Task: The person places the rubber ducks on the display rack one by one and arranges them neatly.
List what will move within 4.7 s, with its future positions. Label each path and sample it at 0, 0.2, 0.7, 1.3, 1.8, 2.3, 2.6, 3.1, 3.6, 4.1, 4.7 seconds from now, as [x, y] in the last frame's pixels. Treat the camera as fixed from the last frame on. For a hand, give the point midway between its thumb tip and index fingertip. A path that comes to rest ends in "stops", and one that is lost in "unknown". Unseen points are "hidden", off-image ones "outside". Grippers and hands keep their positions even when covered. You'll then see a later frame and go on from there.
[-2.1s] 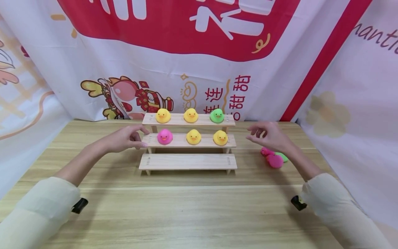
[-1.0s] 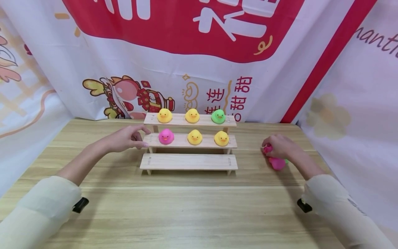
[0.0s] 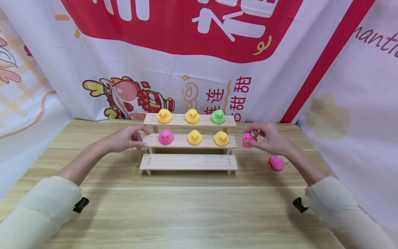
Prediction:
pink rubber duck: [249, 140] [246, 137] [232, 137] [210, 140] [195, 146] [180, 155] [172, 160] [168, 161] stops
right hand: [241, 139] [240, 136] [226, 133] [205, 140] [193, 145] [177, 154] [167, 160] [163, 160] [162, 161] [178, 156] [217, 146]

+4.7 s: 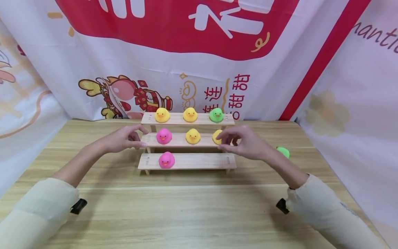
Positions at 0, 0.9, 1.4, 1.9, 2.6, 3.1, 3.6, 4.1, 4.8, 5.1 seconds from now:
green rubber duck: [283, 153] [283, 153] [283, 153] [283, 153] [282, 153] [281, 152] [283, 155] [277, 141] [249, 135] [240, 137]
right hand: [215, 145] [258, 141] [272, 142] [276, 145] [276, 151] [276, 151] [272, 150] [268, 137] [243, 135] [235, 136]

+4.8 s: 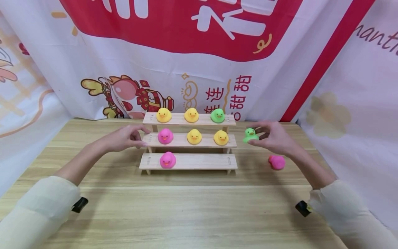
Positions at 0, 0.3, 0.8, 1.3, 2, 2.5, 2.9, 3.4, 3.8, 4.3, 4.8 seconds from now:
green rubber duck: [251, 136] [242, 137] [231, 139] [220, 143] [208, 150] [201, 157] [199, 160] [196, 161] stops
right hand: [244, 136] [236, 136] [225, 139] [213, 144] [202, 151] [194, 158] [191, 161] [189, 162] stops

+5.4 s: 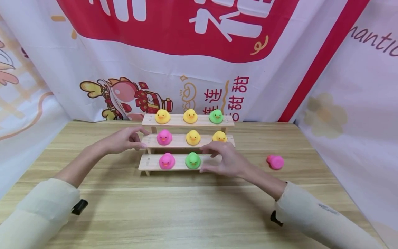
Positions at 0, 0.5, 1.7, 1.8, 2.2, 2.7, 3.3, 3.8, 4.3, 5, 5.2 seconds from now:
pink rubber duck: [275, 162] [275, 162] [275, 162] [275, 162] [275, 163] [276, 163] [269, 158] [261, 154] [253, 153] [240, 158] [235, 160]
right hand: [197, 161] [215, 161] [260, 154] [262, 153] [263, 156] [264, 157] [261, 152] [255, 151] [249, 150] [236, 157] [231, 159]

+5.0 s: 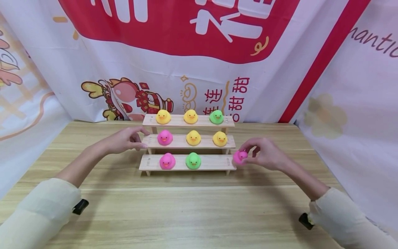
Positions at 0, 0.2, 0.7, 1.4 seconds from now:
pink rubber duck: [240, 158] [235, 160] [226, 160] [222, 160]
right hand: [237, 157] [232, 159] [222, 160] [217, 161]

